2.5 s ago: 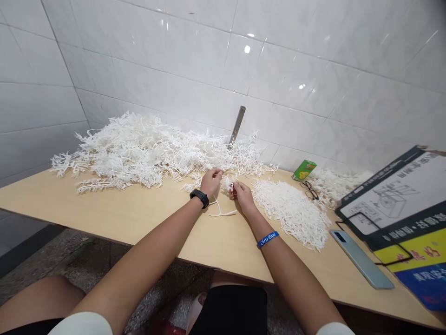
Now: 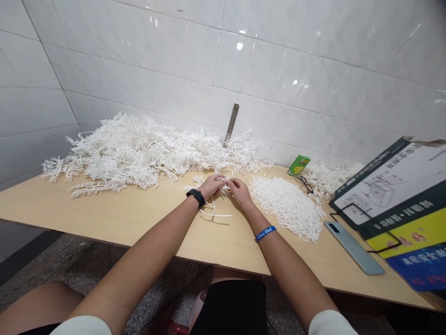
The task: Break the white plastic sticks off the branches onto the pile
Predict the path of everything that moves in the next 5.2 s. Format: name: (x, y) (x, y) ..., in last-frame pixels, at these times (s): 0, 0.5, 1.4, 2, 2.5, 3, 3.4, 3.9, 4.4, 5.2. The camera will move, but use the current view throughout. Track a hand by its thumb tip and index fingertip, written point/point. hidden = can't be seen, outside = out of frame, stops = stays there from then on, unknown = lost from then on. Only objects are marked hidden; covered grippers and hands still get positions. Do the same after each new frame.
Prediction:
left hand: (230, 182)/(227, 180) (230, 184)/(229, 184) (227, 183)/(225, 185) (227, 186)/(227, 187) (226, 187)/(228, 187) (226, 181)/(225, 184) (227, 184)/(225, 182) (228, 186)/(227, 182) (224, 187)/(225, 183) (222, 187)/(223, 183)

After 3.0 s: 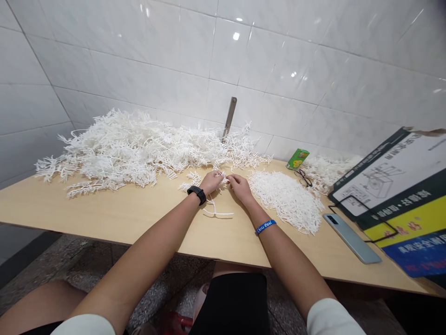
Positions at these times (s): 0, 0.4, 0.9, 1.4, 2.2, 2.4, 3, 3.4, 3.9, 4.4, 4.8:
right hand: (229, 177)/(226, 180) (226, 179)/(226, 181) (226, 180)/(225, 182) (225, 184)/(224, 187) (224, 184)/(223, 185) (226, 186)/(227, 187) (229, 185)/(228, 187) stops

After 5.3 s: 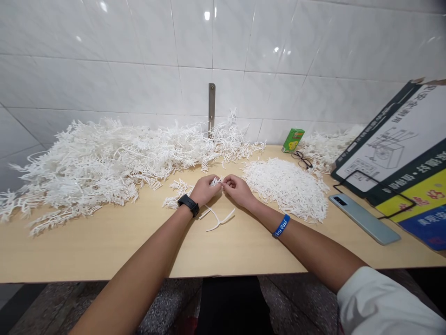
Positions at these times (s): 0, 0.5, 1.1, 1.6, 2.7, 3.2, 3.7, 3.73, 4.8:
right hand: (223, 185)/(224, 186) (224, 184)/(225, 184) (237, 176)/(235, 172) (224, 184)/(222, 186) (222, 183)/(225, 186) (233, 177)/(233, 179) (224, 183)/(221, 185) (224, 183)/(222, 185) (227, 183)/(226, 186)

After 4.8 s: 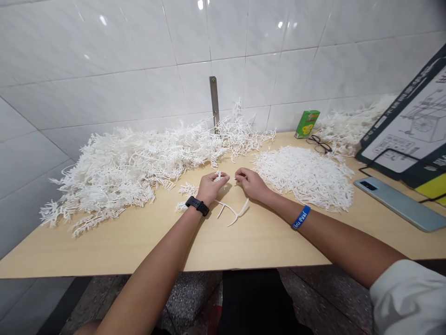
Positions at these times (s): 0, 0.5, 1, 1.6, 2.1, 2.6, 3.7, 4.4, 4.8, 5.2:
left hand: (230, 178)/(228, 179) (232, 181)/(230, 185) (233, 187)/(232, 192) (229, 180)/(228, 181) (229, 181)/(230, 182) (229, 182)/(231, 185) (227, 181)/(225, 180) (228, 178)/(232, 180) stops

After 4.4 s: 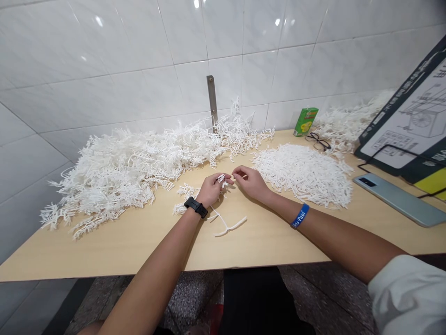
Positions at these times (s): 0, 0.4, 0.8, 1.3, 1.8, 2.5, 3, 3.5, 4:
white plastic branch: (220, 196) (220, 196) (220, 196) (221, 198) (222, 198) (221, 199) (209, 201) (217, 199) (218, 199)
left hand: (227, 178)/(231, 179) (227, 178)/(231, 179) (227, 177)/(230, 180) (229, 179)/(233, 185) (231, 178)/(233, 188) (227, 179)/(233, 181) (208, 175)/(212, 171) (222, 181)/(227, 178) (224, 181)/(227, 175)
right hand: (236, 175)/(233, 178) (235, 176)/(233, 178) (235, 176)/(232, 179) (235, 177)/(232, 179) (232, 178)/(228, 181) (246, 170)/(240, 165) (227, 191)/(224, 190) (238, 173)/(233, 174) (230, 184)/(227, 185)

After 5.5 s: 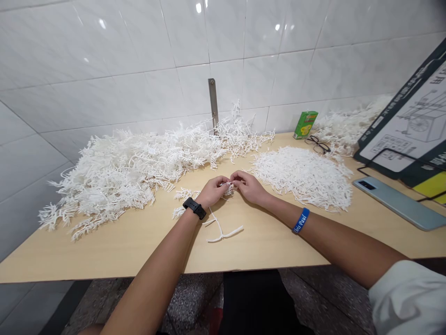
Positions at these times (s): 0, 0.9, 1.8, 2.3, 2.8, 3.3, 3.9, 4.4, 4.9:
left hand: (231, 185)/(232, 186) (232, 183)/(234, 190) (226, 181)/(231, 179) (229, 183)/(230, 181) (231, 182)/(229, 183) (222, 172)/(227, 176) (226, 180)/(227, 177) (232, 183)/(229, 182) (229, 183)/(228, 181)
right hand: (234, 183)/(231, 183) (233, 182)/(231, 183) (232, 180)/(234, 186) (233, 182)/(231, 185) (233, 182)/(232, 185) (243, 174)/(240, 173) (226, 188)/(230, 190) (232, 182)/(231, 184) (231, 184)/(232, 186)

